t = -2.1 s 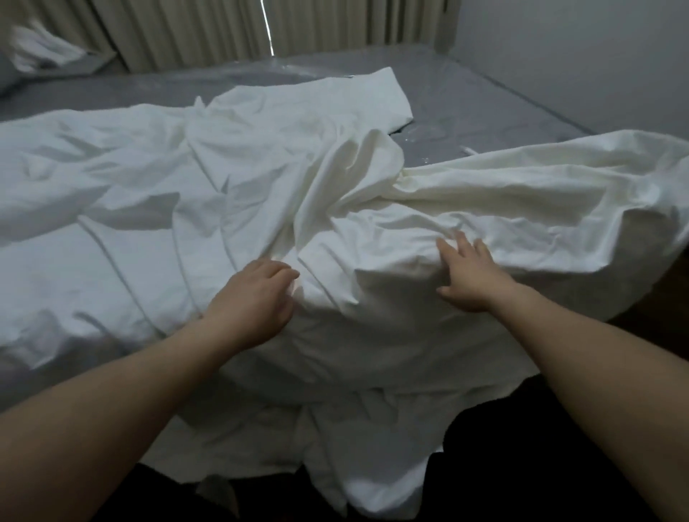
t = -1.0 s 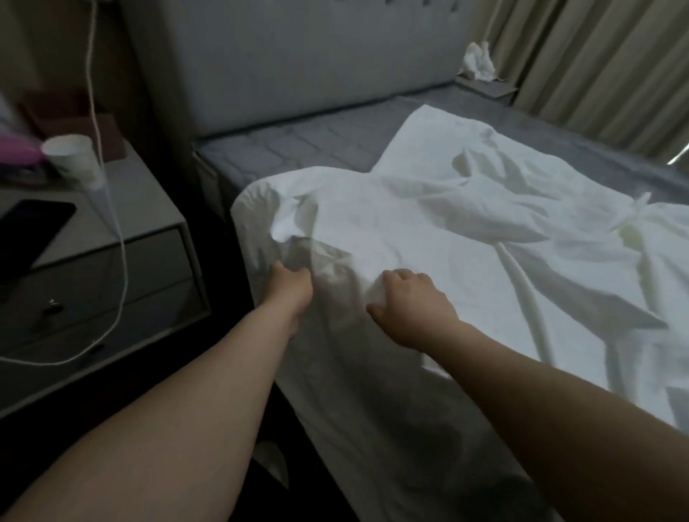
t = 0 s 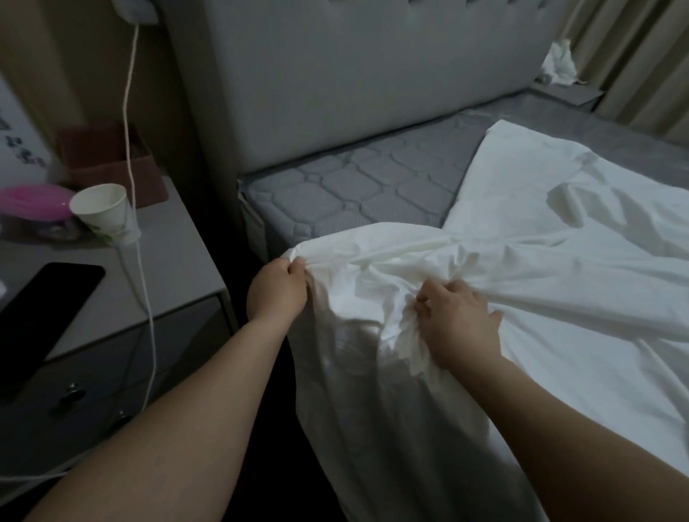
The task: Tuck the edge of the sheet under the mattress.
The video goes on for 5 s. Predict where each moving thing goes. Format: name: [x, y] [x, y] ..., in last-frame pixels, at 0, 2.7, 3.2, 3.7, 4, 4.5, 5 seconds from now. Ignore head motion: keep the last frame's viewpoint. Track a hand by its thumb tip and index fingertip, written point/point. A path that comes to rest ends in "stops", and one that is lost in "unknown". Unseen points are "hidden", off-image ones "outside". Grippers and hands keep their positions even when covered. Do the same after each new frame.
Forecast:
white bed sheet: [538, 296] [486, 288] [498, 248] [540, 263] [581, 306] stops
left hand: [295, 255]/[295, 278] [300, 224]/[283, 219] [252, 121]/[241, 112] [349, 224]/[333, 202] [349, 232]/[344, 214] outside outside
right hand: [422, 298]/[421, 303] [439, 192]/[457, 147] [404, 254]/[402, 250] [438, 257]/[450, 245] [460, 286]/[476, 258] outside unknown

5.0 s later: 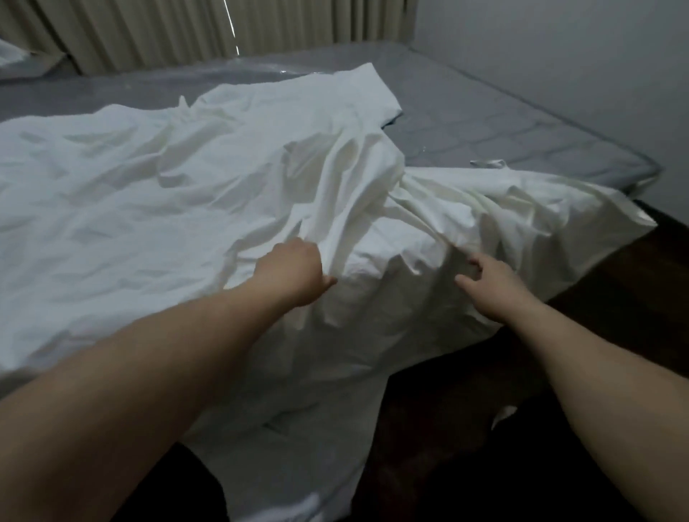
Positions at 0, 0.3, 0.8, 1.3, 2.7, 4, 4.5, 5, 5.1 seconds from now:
white bed sheet: [215, 210] [272, 198] [287, 254] [309, 224] [346, 199] hidden [360, 178] stops
left hand: [333, 276]/[307, 257] [344, 236]/[341, 238] [266, 72]/[260, 90] [274, 151]/[255, 138] [340, 42]/[340, 48] unknown
right hand: [450, 275]/[467, 267] [493, 262]/[506, 280] [436, 217]/[421, 247] [472, 231]/[479, 240] [437, 216]/[466, 238] unknown

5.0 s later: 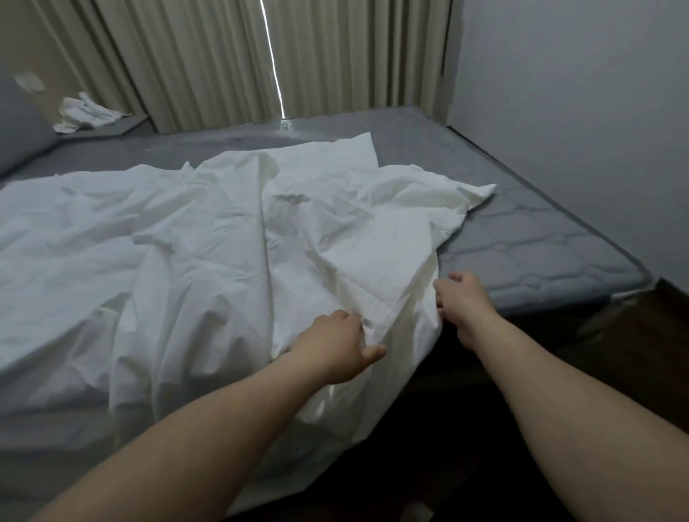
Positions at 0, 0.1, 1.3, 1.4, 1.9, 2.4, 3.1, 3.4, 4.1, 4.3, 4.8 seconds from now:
white bed sheet: [210, 274] [210, 274] [296, 250] [290, 257] [286, 266] [264, 239] [261, 276] [244, 272] [253, 294] [263, 291] [285, 273]
left hand: [386, 347]/[359, 328] [391, 345]/[363, 327] [409, 238]/[368, 233] [454, 254]/[416, 249] [443, 265]/[442, 283] [523, 170]/[522, 192] [403, 307]/[409, 307] [385, 273]/[386, 281] [390, 338]/[381, 319] [456, 307]/[417, 309] [488, 291]/[491, 303]
right hand: [429, 283]/[444, 276] [428, 304]/[431, 300] [488, 233]/[462, 231] [478, 246]/[463, 245] [478, 269]/[469, 284] [420, 301]/[412, 305] [505, 238]/[466, 236] [508, 230]/[474, 225] [445, 331]/[441, 341] [452, 401]/[458, 398] [482, 267]/[435, 293]

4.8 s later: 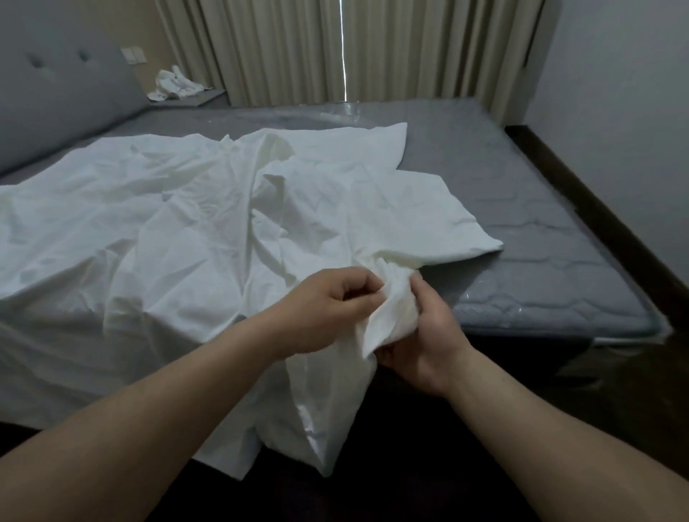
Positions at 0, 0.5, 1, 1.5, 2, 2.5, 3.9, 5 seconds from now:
white bed sheet: [215, 242] [236, 244] [266, 248] [291, 236] [305, 238] [302, 242] [338, 253] [336, 243]
left hand: [383, 294]/[380, 307] [402, 287]/[388, 277] [415, 291]/[414, 278] [421, 268]/[432, 271] [438, 260]/[415, 244] [466, 263]/[463, 272] [501, 286]/[500, 288] [449, 306]/[438, 290]
right hand: [411, 272]/[363, 290] [434, 247]/[445, 233] [439, 358]/[417, 326] [466, 296]/[474, 300] [540, 249]/[536, 255] [479, 287]/[484, 263] [624, 355]/[647, 373] [590, 256]/[591, 265]

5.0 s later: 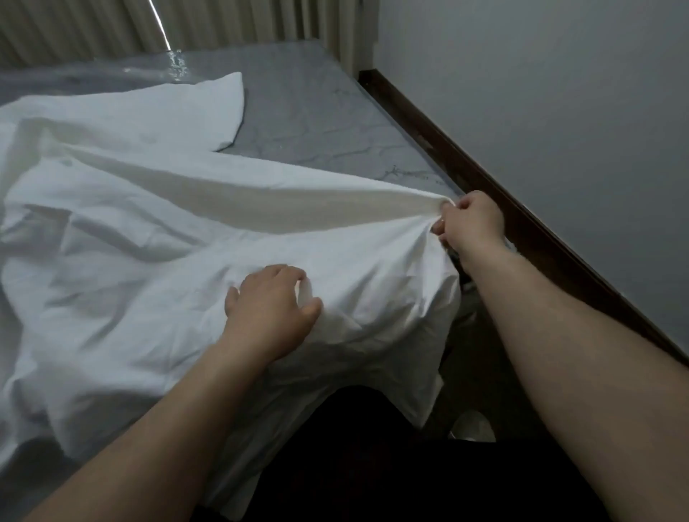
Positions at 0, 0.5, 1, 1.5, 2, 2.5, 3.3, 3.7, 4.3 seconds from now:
white bed sheet: [151, 253] [234, 224] [76, 260] stops
left hand: [317, 298]/[304, 278] [341, 290]/[328, 258] [339, 286]/[325, 268] [169, 385]/[158, 358] outside [199, 425]/[196, 380] [341, 190]/[339, 186] [328, 31]/[326, 51] outside
right hand: [445, 201]/[447, 211] [510, 112]/[523, 128] [427, 222]/[443, 203] [258, 349]/[271, 303] [241, 322]/[268, 300] [385, 323]/[395, 298] [373, 170]/[371, 165] [404, 35]/[400, 48] outside

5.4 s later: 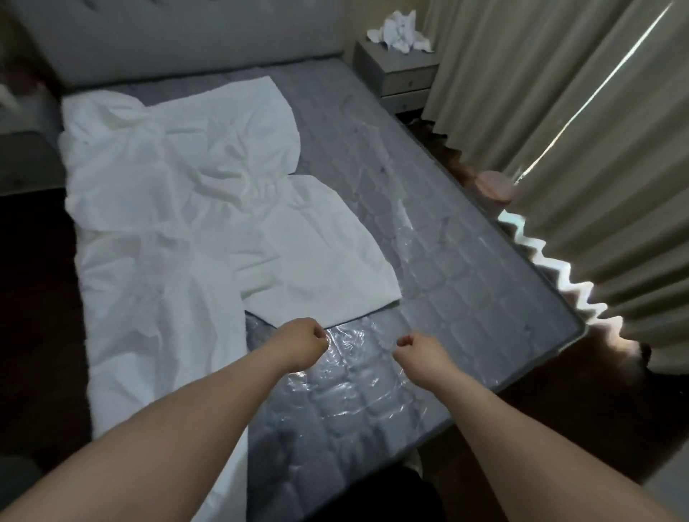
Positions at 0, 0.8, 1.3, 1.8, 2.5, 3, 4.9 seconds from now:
white bed sheet: [194, 231] [227, 253] [235, 242] [222, 217] [233, 209] [226, 184] [282, 233]
left hand: [320, 342]/[322, 345] [388, 322]/[389, 326] [380, 306]/[369, 306] [357, 241]/[358, 242] [458, 196]/[393, 195] [384, 186]/[407, 179] [551, 206]/[562, 207]
right hand: [404, 355]/[401, 361] [387, 294]/[387, 287] [381, 266]/[385, 273] [404, 201]/[403, 205] [452, 132]/[455, 131] [475, 110]/[450, 109] unknown

